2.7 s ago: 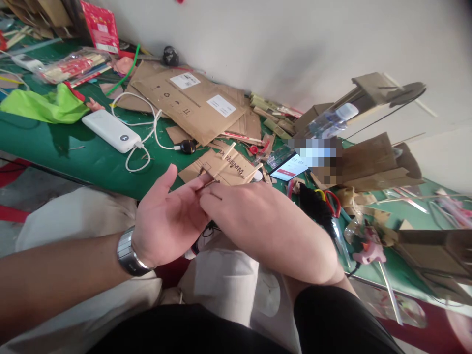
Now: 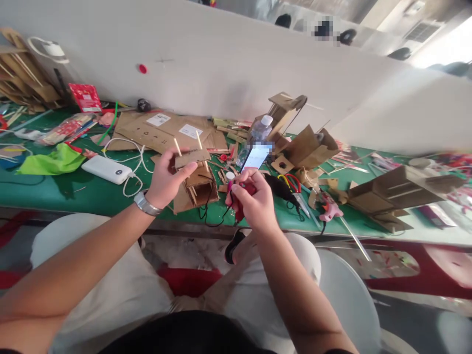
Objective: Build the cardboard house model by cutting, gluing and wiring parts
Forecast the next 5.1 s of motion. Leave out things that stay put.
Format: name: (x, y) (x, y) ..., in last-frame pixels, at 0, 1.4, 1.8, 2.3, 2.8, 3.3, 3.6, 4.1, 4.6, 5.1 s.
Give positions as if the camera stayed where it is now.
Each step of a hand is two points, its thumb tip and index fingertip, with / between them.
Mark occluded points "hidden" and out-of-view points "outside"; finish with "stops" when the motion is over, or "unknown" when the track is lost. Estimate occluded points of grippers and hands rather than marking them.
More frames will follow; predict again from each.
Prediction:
small cardboard house model with wooden sticks: (196, 177) (204, 171) stops
red utility knife: (237, 206) (225, 199) (225, 199) (235, 191) (226, 188) (217, 194) (217, 199) (220, 196) (213, 209) (211, 213)
thin black cord: (206, 212) (212, 199) (212, 207) (208, 203) (204, 201) (199, 202) (200, 202) (202, 205) (202, 204) (202, 201)
left hand: (196, 164)/(189, 152) (210, 208)/(213, 205) (214, 209)/(210, 212) (207, 203)/(207, 204) (204, 195)/(204, 199) (199, 190)/(199, 194) (199, 192)/(199, 194) (201, 191)/(201, 194) (198, 193)/(196, 194) (198, 192)/(196, 193)
right hand: (229, 183)/(241, 182) (208, 200)/(219, 197) (213, 203)/(219, 195) (243, 176)/(242, 169) (238, 181)/(240, 185) (217, 201)/(228, 197) (212, 204)/(211, 194) (214, 200)/(217, 191) (205, 215)/(210, 203) (200, 222)/(208, 207)

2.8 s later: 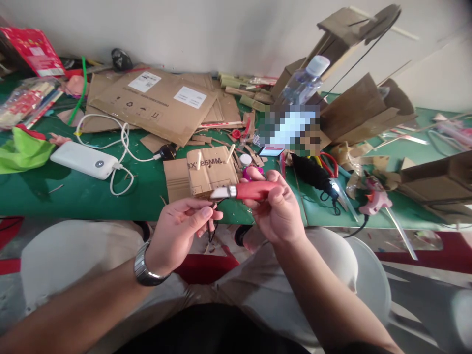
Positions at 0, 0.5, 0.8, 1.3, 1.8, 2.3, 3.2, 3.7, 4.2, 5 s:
red utility knife: (247, 191) (234, 202) (233, 207) (237, 201) (228, 223) (225, 228) (224, 229) (224, 229) (224, 229) (227, 221)
thin black cord: (214, 214) (208, 219) (209, 216) (211, 214) (211, 211) (212, 207) (215, 206) stops
left hand: (215, 208)/(214, 207) (206, 202)/(206, 203) (205, 202)/(206, 201) (209, 196)/(209, 195) (205, 197)/(202, 195) (205, 197)/(202, 195) (209, 204)/(209, 204) (210, 207)/(209, 209) (210, 207)/(210, 209) (213, 204)/(217, 208)
right hand: (271, 185)/(268, 183) (235, 216)/(251, 205) (226, 215)/(224, 200) (228, 206)/(232, 192) (216, 234)/(223, 213) (210, 246)/(221, 218) (212, 246)/(221, 222) (214, 246)/(221, 225) (214, 245)/(221, 224) (217, 232)/(213, 202)

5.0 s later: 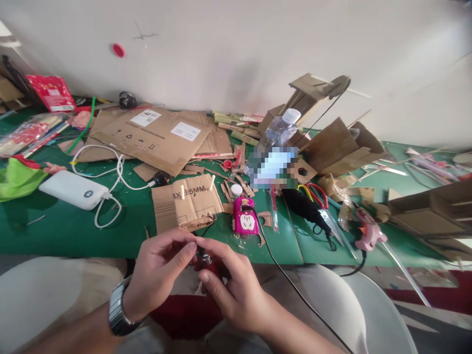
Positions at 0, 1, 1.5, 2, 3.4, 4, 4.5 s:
left hand: (196, 243)/(201, 247) (195, 243)/(200, 243) (196, 242)/(198, 246) (195, 243)/(198, 245) (192, 247)/(193, 252) (191, 247)/(197, 249) (199, 249)/(202, 251)

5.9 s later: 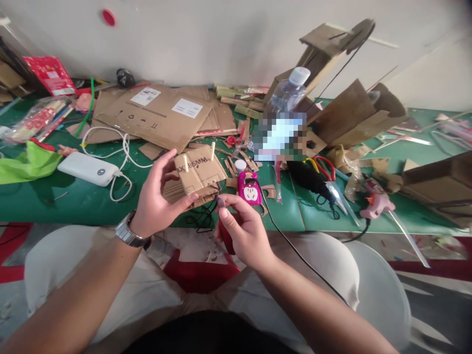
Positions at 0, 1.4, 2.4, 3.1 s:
small cardboard house model with wooden sticks: (200, 174) (214, 177) (192, 177) (196, 163)
left hand: (199, 197)/(177, 151) (196, 196)/(185, 177) (187, 200)/(177, 149) (173, 204)/(135, 154)
right hand: (218, 207)/(216, 204) (216, 220)/(208, 206) (219, 217)/(212, 203) (215, 220)/(210, 205)

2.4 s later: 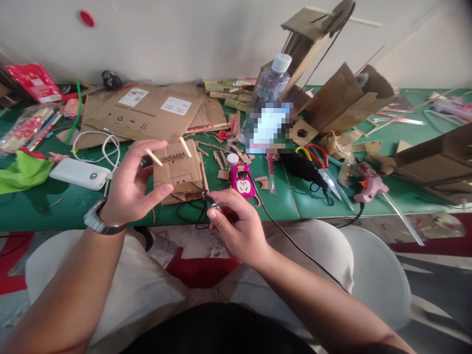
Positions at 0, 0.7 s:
small cardboard house model with wooden sticks: (179, 172) (180, 158)
left hand: (176, 196)/(162, 146) (160, 200)/(119, 153)

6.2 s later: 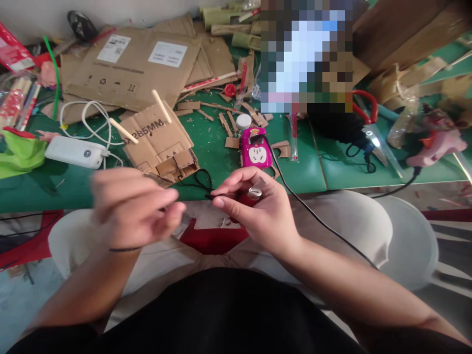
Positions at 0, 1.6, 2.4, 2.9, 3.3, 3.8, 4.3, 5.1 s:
red utility knife: (250, 198) (216, 205) (220, 206) (219, 207) (222, 210) (222, 206) (222, 206) (223, 223)
thin black cord: (204, 185) (196, 177) (203, 183) (202, 182) (200, 185) (203, 184) (203, 186) (208, 197)
left hand: (192, 208)/(180, 198) (194, 186)/(199, 186) (198, 185)/(198, 185) (200, 188)/(202, 186) (194, 181)/(194, 195) (201, 189)/(201, 189) (202, 191)/(202, 188) (209, 192)/(210, 188)
right hand: (211, 201)/(225, 185) (211, 211)/(200, 172) (212, 210)/(209, 197) (217, 209)/(194, 194) (215, 212)/(200, 212) (217, 212)/(202, 177) (221, 211)/(193, 190) (203, 200)/(201, 203)

